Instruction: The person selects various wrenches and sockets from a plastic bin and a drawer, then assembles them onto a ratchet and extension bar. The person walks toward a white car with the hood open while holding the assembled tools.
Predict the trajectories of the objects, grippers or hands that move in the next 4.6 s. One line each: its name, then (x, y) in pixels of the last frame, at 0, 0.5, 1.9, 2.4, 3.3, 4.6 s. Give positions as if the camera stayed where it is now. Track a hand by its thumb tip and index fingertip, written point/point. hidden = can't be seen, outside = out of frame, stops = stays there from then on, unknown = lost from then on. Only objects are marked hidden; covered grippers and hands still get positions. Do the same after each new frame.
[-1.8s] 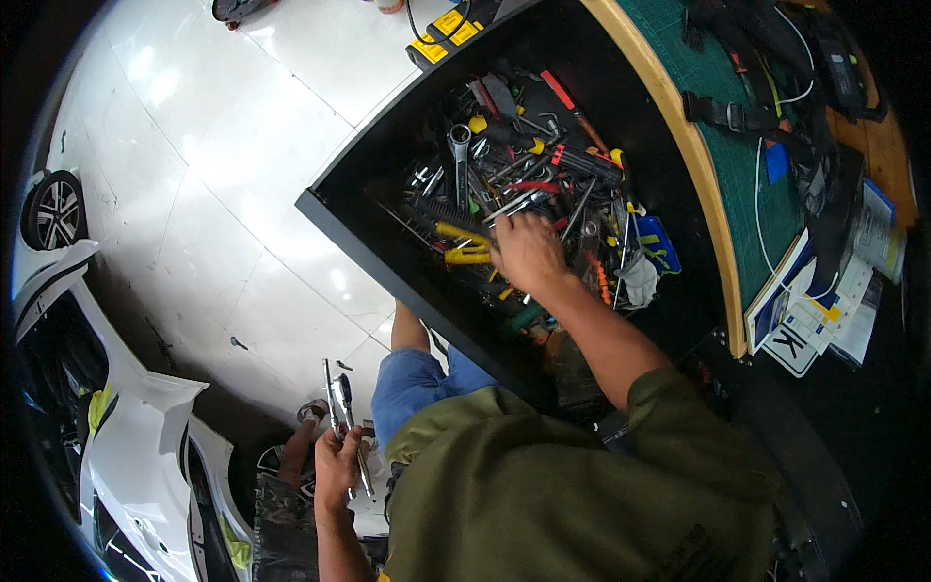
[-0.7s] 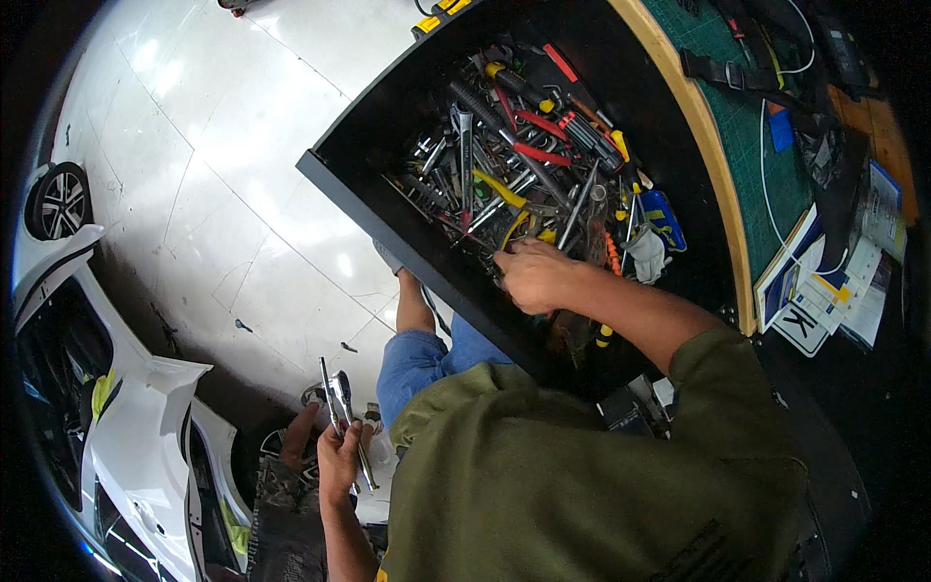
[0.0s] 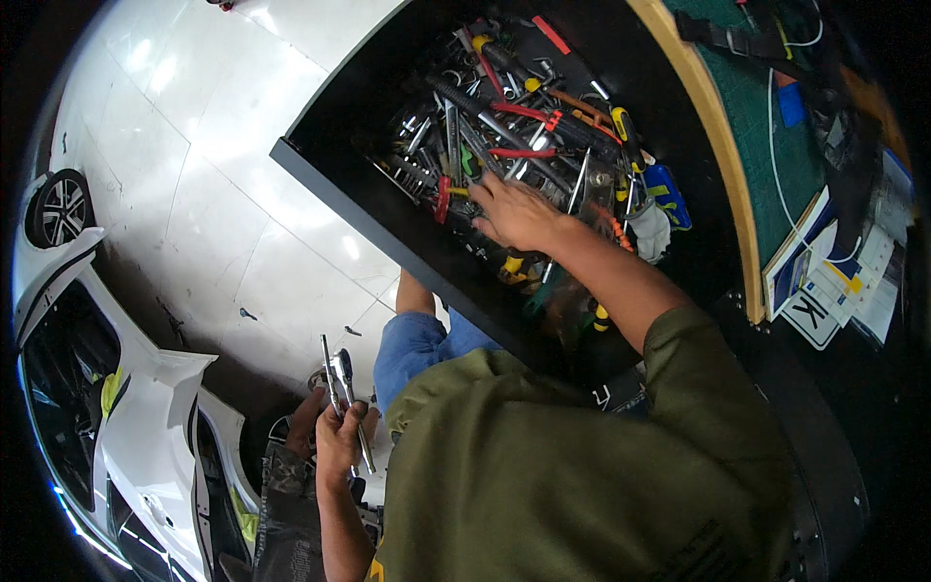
yellow-handled pliers: (463, 192) (496, 254) (504, 278) stops
right hand: (481, 224)/(478, 193) (506, 264)/(505, 249) (493, 201)/(484, 190) (504, 243)/(497, 238) (491, 205)/(493, 191) (521, 248)/(515, 239)

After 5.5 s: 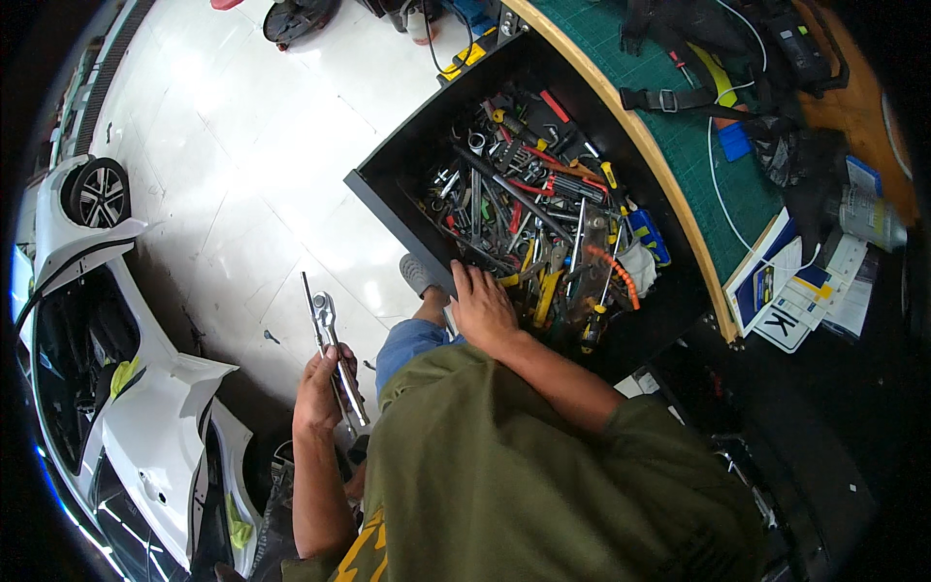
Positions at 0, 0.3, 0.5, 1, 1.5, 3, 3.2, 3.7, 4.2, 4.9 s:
chrome ratchet wrench: (337, 355) (331, 346) (321, 333) (246, 325) (155, 257) hidden hidden hidden hidden hidden
long chrome extension bar: (323, 351) (318, 338) (310, 329) (233, 314) (147, 241) hidden hidden hidden hidden hidden
black tool drawer: (531, 207) (530, 208) (511, 201) (517, 172) (497, 134) hidden hidden hidden hidden hidden
left hand: (333, 348)/(348, 357) (324, 334)/(342, 342) (309, 321)/(332, 326) (232, 318)/(255, 318) (150, 248)/(161, 252) unknown
right hand: (454, 300)/(460, 260) (460, 293)/(464, 256) (469, 280)/(475, 243) (549, 215)/(561, 182) (285, 209)/(294, 192) unknown

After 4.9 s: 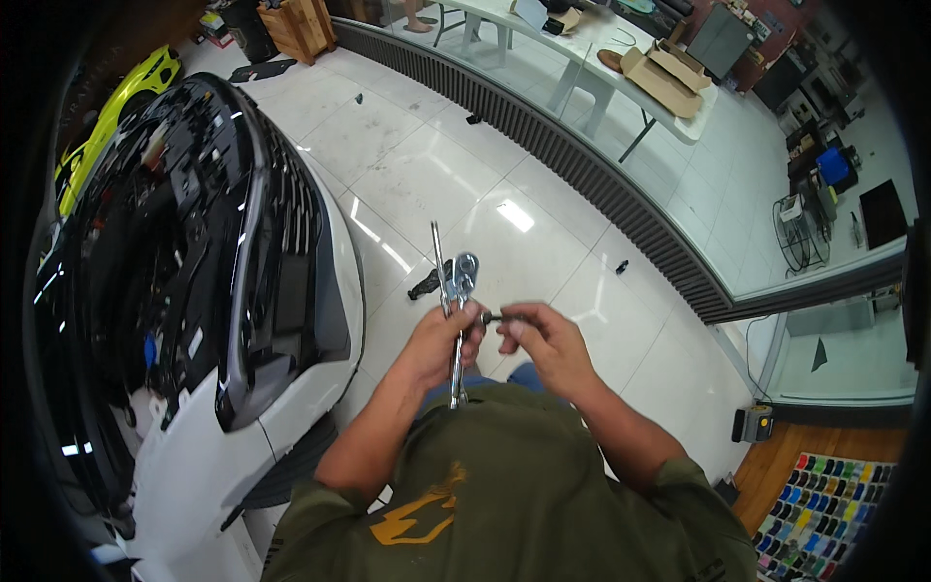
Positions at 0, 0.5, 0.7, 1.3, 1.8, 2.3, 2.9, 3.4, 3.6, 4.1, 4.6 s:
chrome ratchet wrench: (460, 327) (408, 72) (366, 43) (297, 7) (253, 15) (201, 38) (169, 77) (173, 61) (190, 40) (233, 2) outside
long chrome extension bar: (447, 308) (404, 70) (361, 46) (295, 7) (248, 17) (197, 41) (164, 80) (173, 60) (190, 38) outside outside
small chrome socket: (486, 317) (426, 75) (381, 42) (308, 3) (259, 11) (210, 26) (174, 63) (194, 45) (204, 37) (228, 18) hidden
dark driver bit: (503, 317) (438, 77) (392, 40) (314, 3) (263, 9) (213, 21) (202, 34) (195, 42) (206, 38) (234, 13) hidden
left hand: (472, 306)/(482, 316) (418, 67)/(420, 80) (375, 36)/(377, 49) outside/(308, 3) (255, 9)/(258, 11) (197, 38)/(203, 35) (165, 79)/(167, 78) (174, 58)/(177, 59) (191, 37)/(194, 38) outside outside
right hand: (512, 326)/(504, 314) (442, 74)/(450, 86) (396, 41)/(405, 39) (315, 1)/(322, 2) (264, 6)/(267, 9) (213, 20)/(211, 23) (171, 63)/(169, 68) (192, 44)/(192, 46) (204, 39)/(203, 41) (229, 15)/(233, 15) (224, 4)/(227, 6)

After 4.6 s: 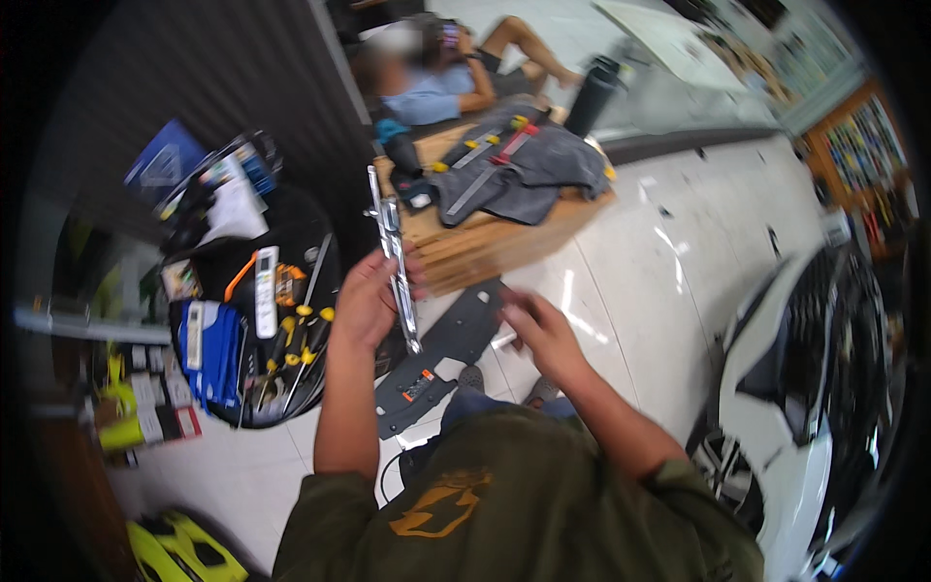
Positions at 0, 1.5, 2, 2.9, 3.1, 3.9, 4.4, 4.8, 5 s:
chrome ratchet wrench: (400, 276) (616, 366) (583, 367) (506, 364) (419, 350) (424, 395) (424, 365) (431, 359) (434, 359)
long chrome extension bar: (387, 255) (629, 354) (626, 357) (492, 357) (401, 355) (397, 385) (400, 354) (409, 346) (410, 343)
small chrome socket: hidden (651, 390) (658, 341) (593, 412) (547, 382) (452, 381) (493, 349) (495, 339) (499, 360)
dark driver bit: hidden (669, 367) (670, 366) (580, 388) (529, 364) (439, 357) (510, 322) (521, 332) (522, 337)
left hand: (396, 257)/(413, 246) (630, 367)/(624, 361) (634, 365)/(637, 359) (514, 353)/(513, 348) (411, 339)/(414, 331) (407, 392)/(409, 372) (412, 356)/(418, 339) (424, 351)/(429, 333) (424, 350)/(430, 334)
right hand: (515, 310)/(510, 301) (667, 362)/(654, 359) (673, 388)/(666, 358) (594, 406)/(582, 385) (548, 385)/(532, 362) (448, 377)/(441, 357) (507, 329)/(503, 328) (515, 333)/(516, 330) (511, 342)/(514, 347)

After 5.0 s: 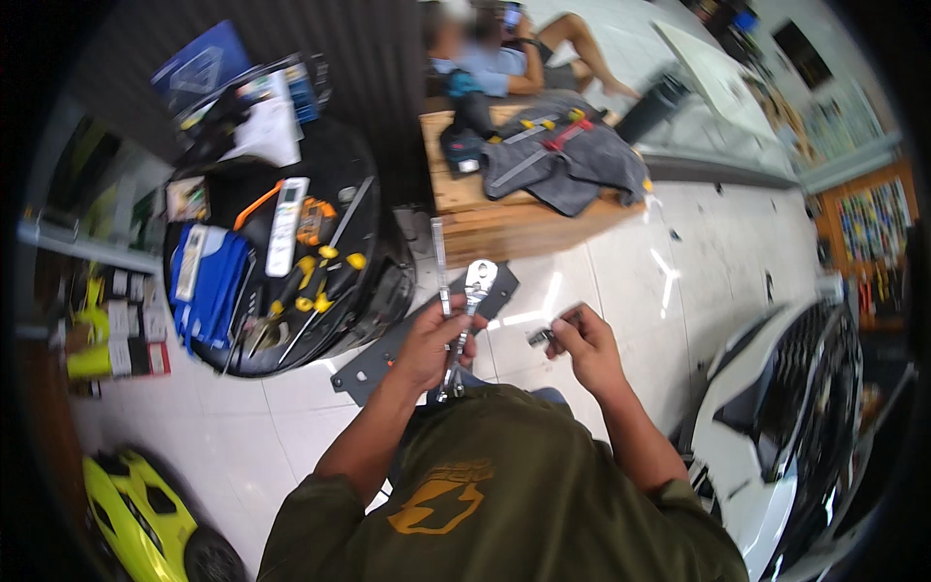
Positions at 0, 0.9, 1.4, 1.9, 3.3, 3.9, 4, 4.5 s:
chrome ratchet wrench: (464, 327) (356, 258) (355, 360) (431, 345) (332, 182) stops
long chrome extension bar: (447, 306) (341, 244) (334, 345) (412, 318) (392, 381) (375, 366) (372, 364) (346, 199)
small chrome socket: (540, 338) hidden hidden hidden hidden hidden hidden (514, 293)
dark driver bit: (567, 319) (455, 282) (364, 218) hidden hidden hidden hidden hidden
left hand: (463, 314)/(468, 300) (345, 235)/(354, 231) (340, 348)/(345, 328) (423, 330)/(434, 316) (399, 398)/(411, 382) (379, 376)/(391, 364) (376, 375)/(387, 363) (349, 211)/(341, 202)
right hand: (556, 322)/(556, 327) (465, 301)/(461, 286) (371, 247)/(363, 229) (434, 305)/(423, 314) (354, 187)/(353, 176) (368, 230)/(367, 210) (368, 218)/(367, 198) (525, 301)/(515, 288)

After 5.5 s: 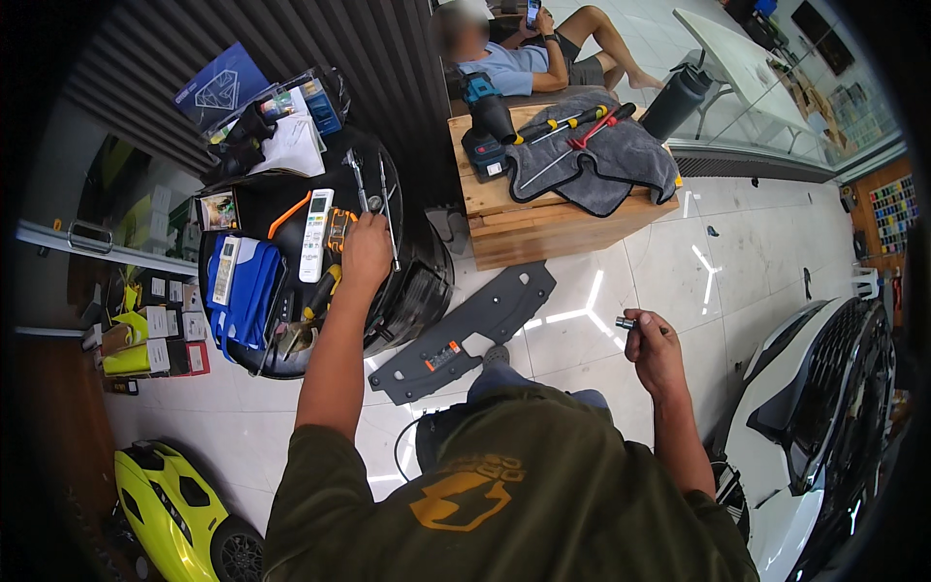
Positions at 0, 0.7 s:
left hand: (386, 231)/(384, 226) (682, 394)/(686, 383)
right hand: (640, 322)/(628, 313) (698, 393)/(693, 390)

